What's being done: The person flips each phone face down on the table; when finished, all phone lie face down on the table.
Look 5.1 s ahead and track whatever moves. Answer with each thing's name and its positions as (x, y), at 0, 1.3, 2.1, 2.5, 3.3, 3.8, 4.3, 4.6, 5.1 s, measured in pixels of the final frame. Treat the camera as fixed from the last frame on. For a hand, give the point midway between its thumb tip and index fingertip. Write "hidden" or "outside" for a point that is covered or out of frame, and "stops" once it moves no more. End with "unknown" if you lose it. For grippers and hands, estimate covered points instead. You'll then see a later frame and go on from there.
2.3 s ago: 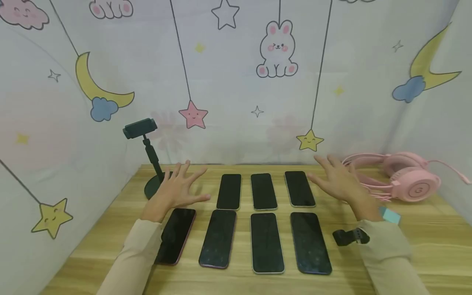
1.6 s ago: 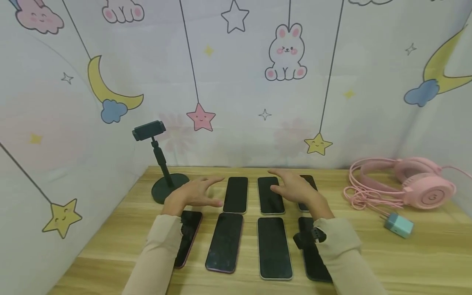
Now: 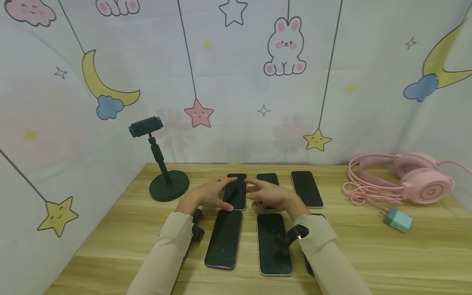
left hand: (232, 192) (237, 179) (229, 183) (228, 184) (228, 189) (233, 187) (245, 186) (248, 188) (257, 190)
right hand: (241, 186) (244, 173) (239, 185) (240, 185) (243, 185) (250, 184) (265, 178) (271, 179) (275, 180)

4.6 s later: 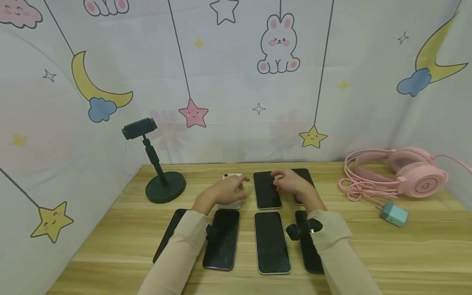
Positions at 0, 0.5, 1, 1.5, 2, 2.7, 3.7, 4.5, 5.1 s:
white phone: (267, 190) (267, 190) (268, 190) (266, 187) (261, 185) (253, 185) (264, 190) stops
left hand: (245, 187) (253, 189) (255, 189) (256, 188) (257, 181) (247, 182) (253, 192) (257, 194) (279, 191)
right hand: (268, 177) (272, 178) (273, 177) (270, 178) (259, 173) (256, 181) (266, 183) (269, 183) (292, 180)

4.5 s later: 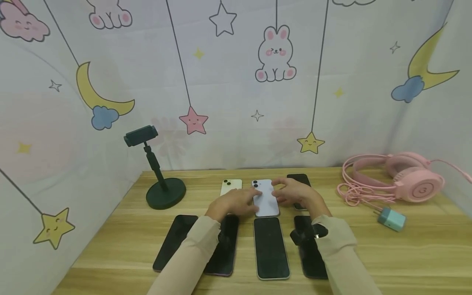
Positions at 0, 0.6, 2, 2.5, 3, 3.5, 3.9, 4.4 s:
left hand: (256, 198) (278, 196) (295, 201) (303, 200) (304, 190) (298, 196) (296, 198) (295, 200)
right hand: (268, 188) (291, 185) (305, 185) (306, 181) (296, 181) (297, 186) (299, 188) (302, 189)

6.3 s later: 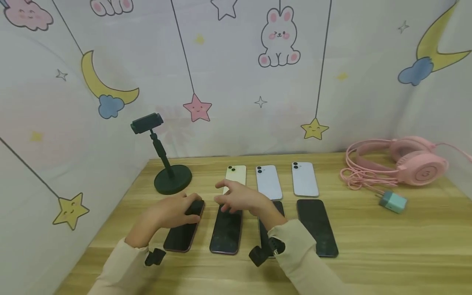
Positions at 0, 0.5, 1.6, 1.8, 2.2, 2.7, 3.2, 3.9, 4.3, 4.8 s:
pink phone: (184, 225) (183, 225) (189, 217) (187, 216) (184, 217) (181, 217) (184, 219) (186, 222) stops
left hand: (198, 209) (183, 219) (194, 203) (189, 198) (186, 200) (177, 208) (183, 219) (194, 227) (209, 223) (219, 222)
right hand: (210, 191) (189, 211) (197, 197) (194, 196) (188, 198) (189, 208) (189, 211) (202, 209) (224, 206) (232, 209)

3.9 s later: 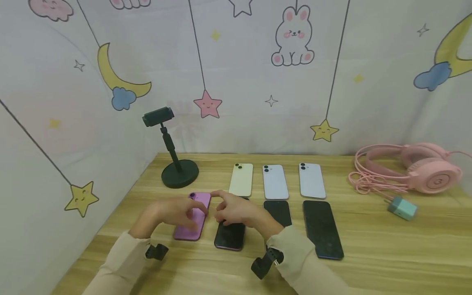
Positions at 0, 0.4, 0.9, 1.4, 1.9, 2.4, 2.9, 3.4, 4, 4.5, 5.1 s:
left hand: (200, 221) (215, 218) (225, 218) (232, 214) (234, 207) (240, 202) (231, 202) (226, 211) (229, 213) (241, 216) (267, 215)
right hand: (209, 204) (231, 203) (238, 206) (241, 202) (242, 197) (239, 194) (236, 201) (237, 203) (244, 206) (274, 202) (282, 209)

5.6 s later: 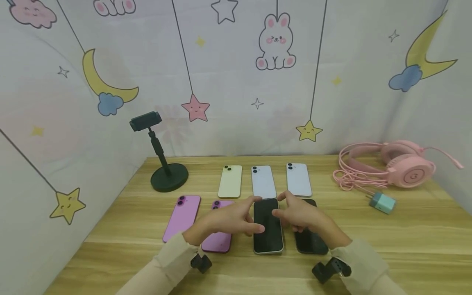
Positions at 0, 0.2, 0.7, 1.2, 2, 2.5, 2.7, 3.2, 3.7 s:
large white phone: (268, 225) (267, 224) (260, 221) (256, 220) (257, 226) stops
left hand: (259, 211) (259, 210) (258, 203) (255, 203) (247, 218) (254, 220) (261, 217) (285, 216) (289, 214)
right hand: (270, 204) (270, 200) (262, 196) (258, 198) (262, 205) (268, 205) (278, 202) (307, 204) (308, 203)

